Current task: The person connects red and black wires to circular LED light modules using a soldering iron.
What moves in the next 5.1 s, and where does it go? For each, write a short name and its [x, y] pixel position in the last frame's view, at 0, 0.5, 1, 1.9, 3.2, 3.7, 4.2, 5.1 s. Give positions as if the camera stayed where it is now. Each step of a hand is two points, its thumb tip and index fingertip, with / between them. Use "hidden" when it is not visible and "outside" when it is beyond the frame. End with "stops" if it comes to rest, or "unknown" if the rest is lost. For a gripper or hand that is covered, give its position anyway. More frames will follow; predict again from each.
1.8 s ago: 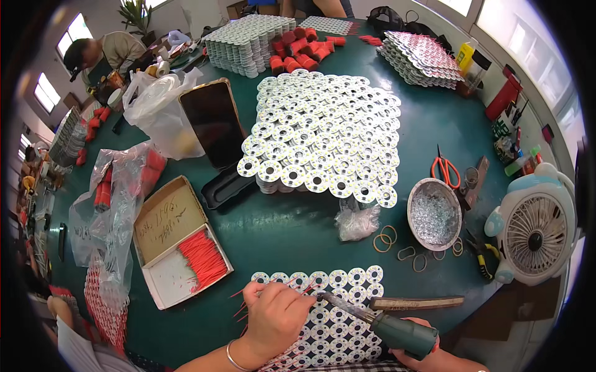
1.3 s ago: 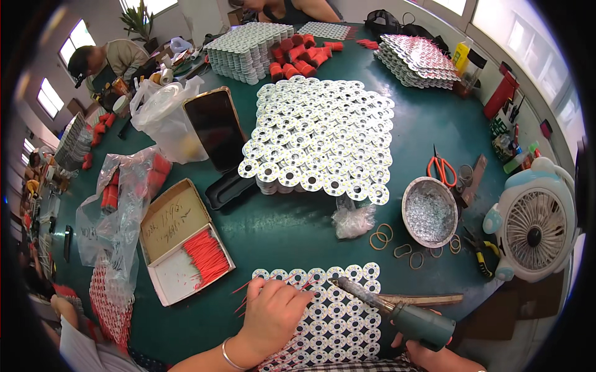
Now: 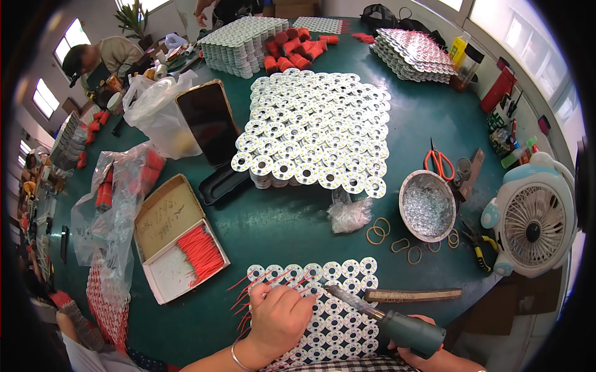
green soldering gun: [398, 326] [390, 332] [386, 334] [424, 312] [412, 314] [411, 311] [407, 312] [402, 335]
small bunch of red wires: [310, 293] [303, 303] [306, 302] hidden hidden hidden hidden hidden
small bunch of red wires: hidden hidden hidden hidden [187, 238] [159, 246] [170, 253] [308, 308]
left hand: [309, 306]/[311, 302] [301, 317]/[305, 311] [306, 316]/[308, 311] [208, 263]/[205, 255] [190, 243]/[194, 236] [160, 246]/[161, 238] [172, 255]/[173, 247] [305, 322]/[312, 316]
right hand: [384, 347]/[392, 318] [395, 347]/[399, 326] [385, 353]/[393, 324] [420, 336]/[405, 319] [407, 336]/[398, 321] [403, 334]/[397, 318] [409, 333]/[399, 316] [396, 352]/[398, 337]

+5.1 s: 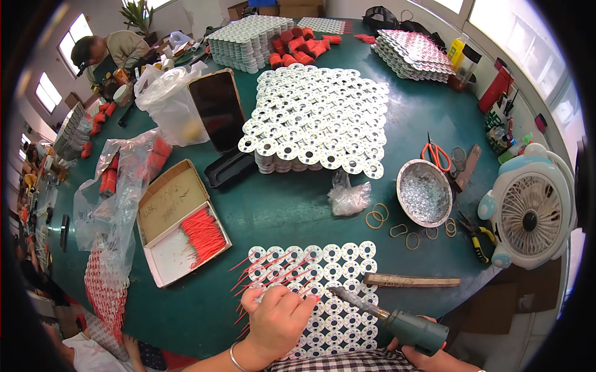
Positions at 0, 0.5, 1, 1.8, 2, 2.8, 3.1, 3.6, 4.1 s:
green soldering gun: [401, 325] [393, 326] [398, 328] [390, 333] [389, 333] [401, 334] [393, 337] [406, 339] [395, 341]
small bunch of red wires: [307, 293] [310, 293] [309, 292] [304, 304] [304, 304] [309, 309] [309, 309] [309, 309] [304, 320]
left hand: [304, 307]/[312, 301] [306, 305]/[314, 300] [307, 304]/[312, 301] [304, 318]/[307, 313] [304, 319]/[307, 313] [308, 324]/[313, 320] [308, 321]/[313, 316] [308, 320]/[312, 317] [304, 330]/[307, 327]
right hand: [396, 342]/[397, 326] [388, 347]/[403, 315] [388, 349]/[397, 321] [393, 347]/[396, 326] [391, 350]/[392, 329] [402, 353]/[403, 329] [394, 353]/[396, 332] [398, 356]/[401, 337] [398, 358]/[399, 336]

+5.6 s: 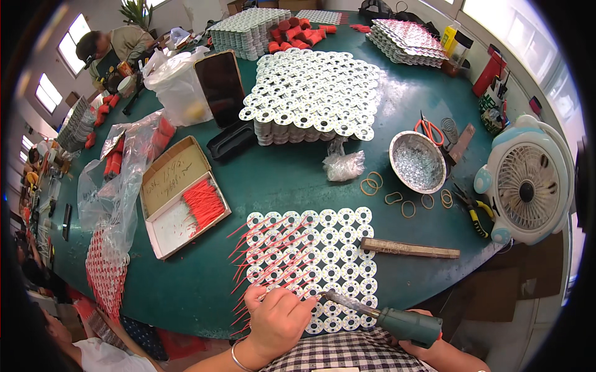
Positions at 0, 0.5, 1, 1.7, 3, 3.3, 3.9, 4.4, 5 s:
green soldering gun: [396, 322] [407, 320] [403, 323] [387, 330] [402, 333] [414, 327] [389, 340] [407, 335] [394, 343]
small bunch of red wires: [307, 297] [308, 296] [300, 310] [304, 306] [307, 309] [306, 316] [303, 321] [305, 324] [308, 326]
left hand: [308, 310]/[314, 303] [308, 310]/[314, 303] [294, 322]/[302, 315] [301, 319]/[307, 313] [307, 321]/[311, 318] [305, 327]/[313, 322] [304, 333]/[307, 327] [305, 335]/[310, 331] [308, 336]/[312, 334]
right hand: [398, 338]/[395, 321] [396, 344]/[393, 325] [406, 341]/[400, 318] [388, 343]/[388, 330] [395, 356]/[395, 333] [410, 348]/[400, 330] [391, 356]/[387, 341] [408, 352]/[403, 333] [396, 359]/[392, 346]

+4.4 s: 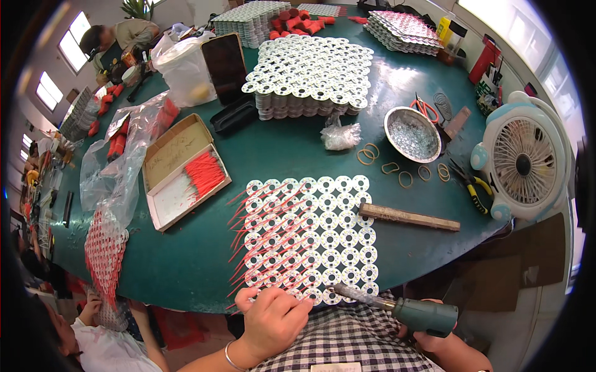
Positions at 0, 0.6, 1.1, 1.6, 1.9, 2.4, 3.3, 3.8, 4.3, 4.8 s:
green soldering gun: [412, 312] [397, 321] [439, 268] [429, 244] [433, 222] [461, 172] [402, 233] [414, 223] [447, 219] [450, 235]
left hand: [304, 310]/[310, 305] [307, 312]/[311, 309] [305, 312]/[308, 308] [309, 289]/[311, 282] [303, 287]/[301, 279] [305, 186]/[307, 180] [316, 204]/[319, 195] [312, 206]/[314, 195] [214, 171]/[216, 157] [214, 177]/[214, 172]
right hand: [413, 332]/[407, 311] [400, 340]/[396, 324] [442, 294]/[423, 268] [431, 264]/[410, 252] [432, 245]/[410, 233] [449, 211]/[454, 164] [401, 251]/[407, 222] [408, 240]/[405, 228] [438, 241]/[430, 226] [443, 257]/[439, 234]

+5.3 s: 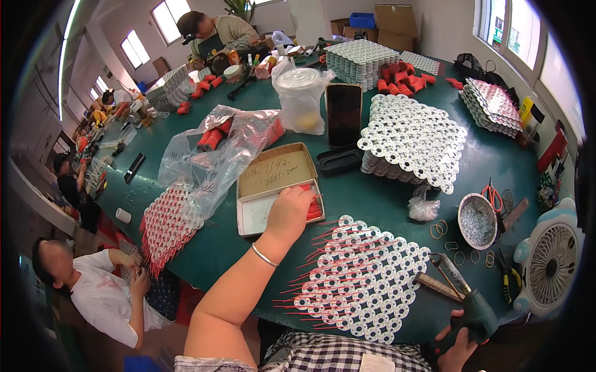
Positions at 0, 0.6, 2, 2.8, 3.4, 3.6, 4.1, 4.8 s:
green soldering gun: [475, 309] [469, 303] [468, 279] [457, 303] [442, 312] [442, 309] [450, 307] [436, 316]
small bunch of red wires: [306, 190] [304, 240] [389, 255] [394, 256] [395, 259] [395, 258] [395, 258] [387, 267]
left hand: [308, 200]/[310, 194] [307, 244]/[309, 238] [383, 257]/[392, 251] [384, 255]/[390, 255] [389, 261]/[392, 258] [390, 260]/[393, 258] [388, 259]/[392, 257] [381, 269]/[385, 265]
right hand: [462, 326]/[462, 310] [459, 321]/[461, 303] [473, 298]/[458, 287] [447, 318]/[448, 302] [433, 325]/[442, 305] [434, 323]/[442, 302] [438, 319]/[443, 301] [428, 328]/[439, 309]

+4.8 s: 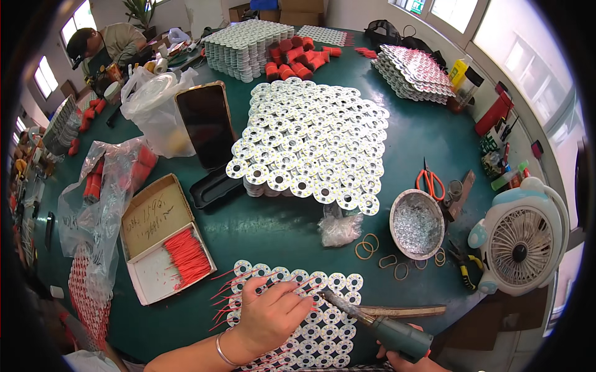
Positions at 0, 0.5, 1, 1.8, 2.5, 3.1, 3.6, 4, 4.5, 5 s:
green soldering gun: [388, 333] [394, 335] [392, 339] [384, 338] [386, 343] [391, 349] [390, 348] [383, 349] [390, 342] [381, 351]
small bunch of red wires: [311, 305] [310, 305] [314, 310] [312, 306] [307, 320] [307, 317] [314, 324] stops
left hand: [305, 309]/[308, 304] [300, 307]/[308, 302] [304, 314]/[311, 308] [307, 311]/[311, 305] [299, 323]/[304, 317] [301, 321]/[306, 318] [305, 328]/[312, 324] stops
right hand: [383, 348]/[390, 325] [381, 354]/[389, 326] [384, 355]/[398, 331] [379, 354]/[394, 329] [379, 358]/[394, 334] [377, 367]/[388, 340] [383, 364]/[397, 339] [376, 367]/[389, 343] [381, 360]/[382, 347] [374, 370]/[388, 345]

